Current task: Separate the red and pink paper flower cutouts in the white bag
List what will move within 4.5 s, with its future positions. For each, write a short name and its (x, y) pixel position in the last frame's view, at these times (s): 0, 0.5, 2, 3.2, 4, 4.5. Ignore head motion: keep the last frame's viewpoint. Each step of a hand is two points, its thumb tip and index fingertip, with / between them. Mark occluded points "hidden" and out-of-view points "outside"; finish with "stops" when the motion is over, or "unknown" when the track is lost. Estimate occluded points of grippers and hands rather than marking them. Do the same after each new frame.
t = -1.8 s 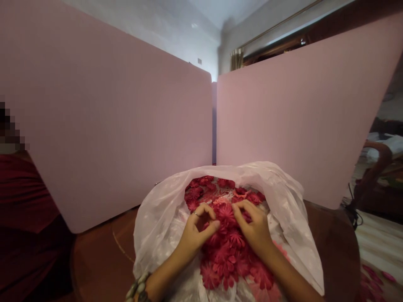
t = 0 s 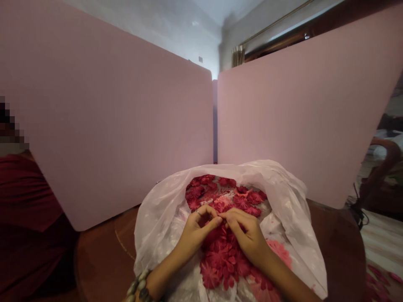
right hand: (228, 216)/(220, 229) (228, 214)/(223, 231) (224, 220)/(214, 227) (227, 214)/(226, 234) (226, 216)/(223, 231) (224, 220)/(214, 223)

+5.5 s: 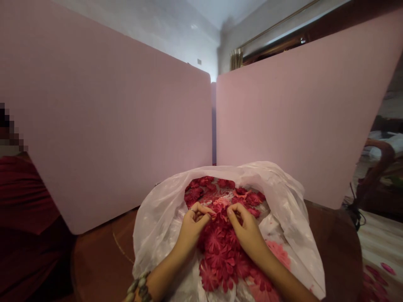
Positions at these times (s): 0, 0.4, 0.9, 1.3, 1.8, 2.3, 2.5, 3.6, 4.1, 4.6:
large bunch of red paper flowers: (222, 250) (223, 256) (223, 249) (224, 246) (224, 246) (222, 251) (221, 251) (307, 283) outside outside
left hand: (214, 213)/(207, 217) (227, 227)/(221, 211) (220, 215)/(219, 217) (214, 209)/(201, 223) (217, 210)/(215, 221) (213, 207)/(218, 216) (217, 212)/(216, 218) (225, 229)/(229, 227) (230, 237)/(234, 230) (228, 233)/(232, 229)
right hand: (228, 209)/(228, 217) (224, 212)/(225, 221) (231, 208)/(231, 219) (238, 199)/(234, 201) (235, 200)/(230, 203) (226, 212)/(219, 211) (215, 231)/(219, 205) outside/(304, 282) outside/(366, 283) (248, 201)/(242, 194)

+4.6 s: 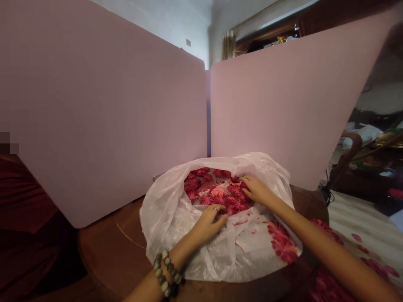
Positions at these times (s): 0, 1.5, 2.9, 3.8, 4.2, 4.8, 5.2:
small clump of red paper flowers: (234, 200) (222, 206) (223, 204) (224, 204) (222, 207) (223, 213) (219, 205)
pink paper flower cutout: (219, 191) (210, 205) (224, 231) stops
left hand: (227, 215)/(230, 212) (211, 197)/(202, 200) (225, 210)/(221, 201) (217, 198)/(216, 203) (218, 200)/(219, 196) (224, 206)/(223, 207) (207, 193)/(205, 193)
right hand: (243, 188)/(238, 182) (220, 197)/(218, 198) (216, 203)/(216, 190) (224, 194)/(222, 201) (218, 201)/(216, 202) (218, 198)/(229, 213) (218, 201)/(216, 201)

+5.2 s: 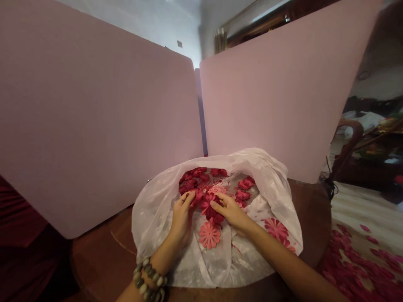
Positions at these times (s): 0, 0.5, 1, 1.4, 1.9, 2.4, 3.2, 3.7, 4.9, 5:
small clump of red paper flowers: (210, 206) (212, 208) (209, 210) (212, 208) (214, 208) (216, 215) (212, 207) (214, 207) stops
left hand: (199, 194)/(197, 194) (211, 200)/(212, 201) (206, 196)/(205, 202) (205, 196)/(203, 200) (208, 196)/(200, 214) (210, 200)/(209, 216) (210, 200)/(202, 201) (200, 201)/(198, 198) (208, 200)/(207, 203) (211, 200)/(209, 204)
right hand: (209, 202)/(209, 202) (211, 200)/(221, 211) (206, 209)/(214, 214) (213, 195)/(224, 210) (217, 194)/(219, 201) (208, 205)/(207, 202) (207, 215)/(215, 188) (215, 200)/(216, 196) (211, 198)/(220, 207) (208, 201)/(220, 210)

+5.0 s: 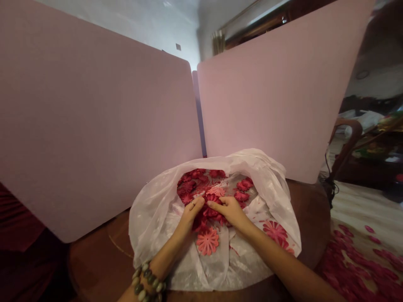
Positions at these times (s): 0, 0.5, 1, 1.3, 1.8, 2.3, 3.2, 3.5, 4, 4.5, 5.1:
small clump of red paper flowers: (210, 211) (213, 215) (213, 218) (213, 213) (216, 213) (214, 218) (212, 211) (211, 210) (214, 211) (213, 220) (211, 219)
left hand: (208, 202)/(206, 205) (213, 205)/(207, 211) (219, 213)/(216, 211) (211, 206)/(206, 201) (213, 206)/(215, 200) (212, 208)/(213, 206) (198, 196)/(193, 203) (199, 197)/(193, 193) (204, 199)/(198, 200) (208, 206)/(209, 204) (208, 200)/(207, 210)
right hand: (206, 203)/(217, 212) (212, 198)/(216, 203) (209, 198)/(224, 211) (209, 200)/(212, 200) (216, 192)/(218, 194) (208, 201)/(219, 210) (212, 197)/(215, 198) (213, 197)/(219, 198) (216, 191)/(220, 201) (223, 185)/(230, 203) (207, 205)/(210, 202)

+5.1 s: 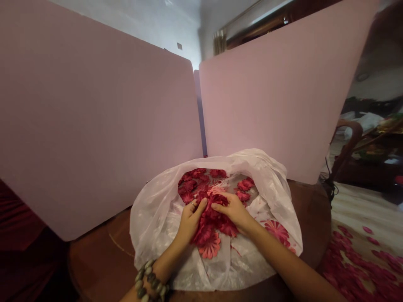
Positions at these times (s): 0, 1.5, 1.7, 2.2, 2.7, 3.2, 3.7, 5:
left hand: (210, 200)/(208, 210) (207, 199)/(204, 211) (211, 203)/(208, 215) (220, 212)/(218, 213) (214, 205)/(211, 219) (214, 204)/(212, 196) (203, 195)/(201, 189) (212, 202)/(208, 207)
right hand: (209, 205)/(212, 202) (215, 191)/(215, 194) (208, 204)/(207, 211) (217, 190)/(229, 204) (212, 197)/(217, 202) (213, 204)/(212, 202) (215, 200)/(211, 191) (214, 195)/(227, 209)

